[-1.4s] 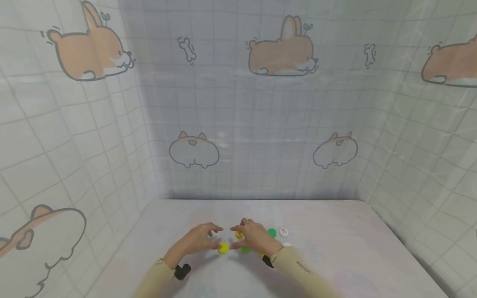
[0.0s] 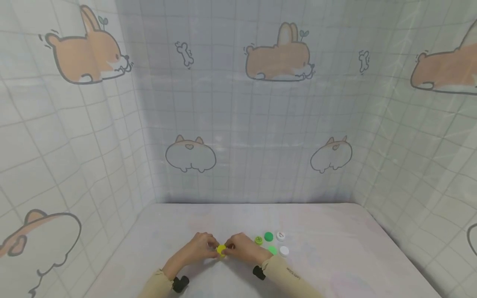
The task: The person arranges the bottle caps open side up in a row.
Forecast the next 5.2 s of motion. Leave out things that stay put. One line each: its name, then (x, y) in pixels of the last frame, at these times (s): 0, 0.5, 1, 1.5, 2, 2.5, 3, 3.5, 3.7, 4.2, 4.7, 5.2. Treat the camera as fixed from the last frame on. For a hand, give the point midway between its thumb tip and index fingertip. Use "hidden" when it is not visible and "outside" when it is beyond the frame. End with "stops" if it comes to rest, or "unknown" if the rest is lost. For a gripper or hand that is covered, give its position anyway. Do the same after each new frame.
plain yellow bottle cap: (221, 249) (222, 245) (223, 236) (223, 239) (221, 236) (221, 242) (220, 246) (218, 274) (218, 284) (218, 294) stops
left hand: (213, 255) (215, 249) (212, 241) (212, 243) (214, 240) (215, 245) (213, 252) (209, 280) (209, 290) outside outside (212, 295)
right hand: (215, 255) (217, 248) (216, 240) (215, 242) (214, 237) (216, 246) (215, 252) (212, 280) (212, 289) outside outside outside

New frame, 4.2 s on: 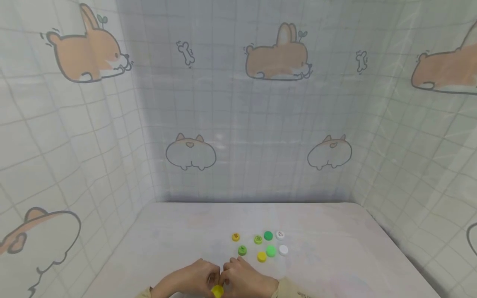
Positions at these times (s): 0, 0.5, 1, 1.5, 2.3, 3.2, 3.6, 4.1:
left hand: (209, 295) (210, 295) (212, 292) (217, 268) (223, 232) (224, 233) (226, 237) (227, 238)
right hand: (210, 297) outside (212, 295) (221, 273) (244, 227) (229, 233) (230, 238) (230, 238)

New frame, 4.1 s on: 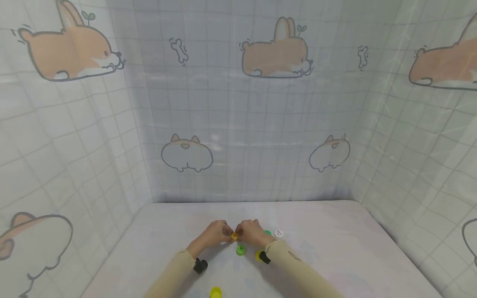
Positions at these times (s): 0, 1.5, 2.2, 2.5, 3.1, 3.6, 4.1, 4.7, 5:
orange-yellow printed bottle cap: (234, 236) (237, 222) (235, 230) (234, 231) (233, 233) (231, 244) (227, 272) (227, 293) (227, 297)
left hand: (227, 240) (228, 226) (228, 233) (228, 235) (225, 238) (222, 250) (218, 279) outside outside
right hand: (229, 239) (231, 225) (228, 232) (228, 235) (227, 238) (224, 250) (221, 278) outside outside

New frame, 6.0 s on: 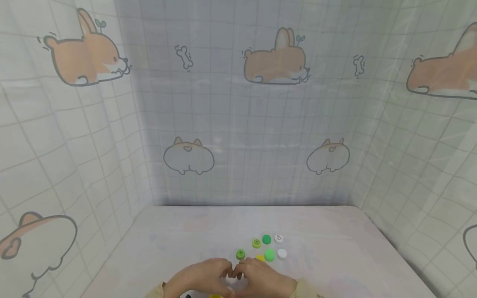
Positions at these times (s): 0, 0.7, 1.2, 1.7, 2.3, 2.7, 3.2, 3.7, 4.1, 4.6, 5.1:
green printed bottle cap: (241, 254) (241, 254) (241, 254) (241, 254) (241, 251) (242, 250) (244, 246) (246, 236) (245, 231) (245, 234) (246, 236)
left hand: (225, 288) (234, 247) (233, 240) (238, 251) (235, 257) (234, 256) (236, 251) (237, 241) (237, 236) (237, 236) (239, 240)
right hand: (225, 290) (243, 248) (246, 239) (242, 248) (237, 254) (236, 255) (237, 251) (239, 240) (239, 234) (239, 236) (239, 241)

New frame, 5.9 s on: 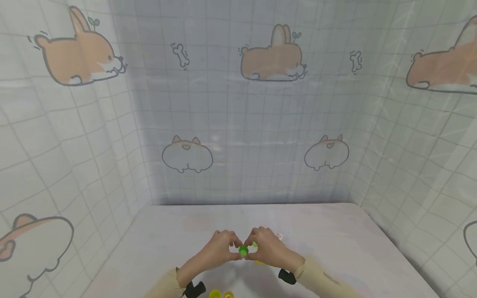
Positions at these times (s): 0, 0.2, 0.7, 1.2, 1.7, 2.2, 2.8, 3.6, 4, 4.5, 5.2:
green printed bottle cap: (244, 251) (243, 264) (243, 291) (240, 292) stops
left hand: (237, 257) (237, 271) (237, 297) outside outside (239, 274) (243, 245) (246, 239) (247, 244) stops
right hand: (237, 257) (237, 271) outside (233, 297) outside (241, 275) (256, 242) (254, 239) (252, 244) stops

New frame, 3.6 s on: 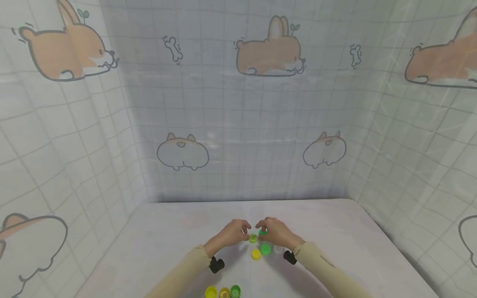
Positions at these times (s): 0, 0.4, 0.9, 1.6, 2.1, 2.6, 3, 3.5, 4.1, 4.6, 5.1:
lime printed bottle cap: (253, 238) (253, 238) (253, 238) (253, 238) (252, 233) (250, 227) (248, 225) (246, 230) (249, 234) (248, 235) (247, 238)
right hand: (252, 236) (249, 241) (249, 241) (248, 241) (247, 236) (244, 230) (242, 229) (242, 233) (243, 238) (242, 240) (242, 244)

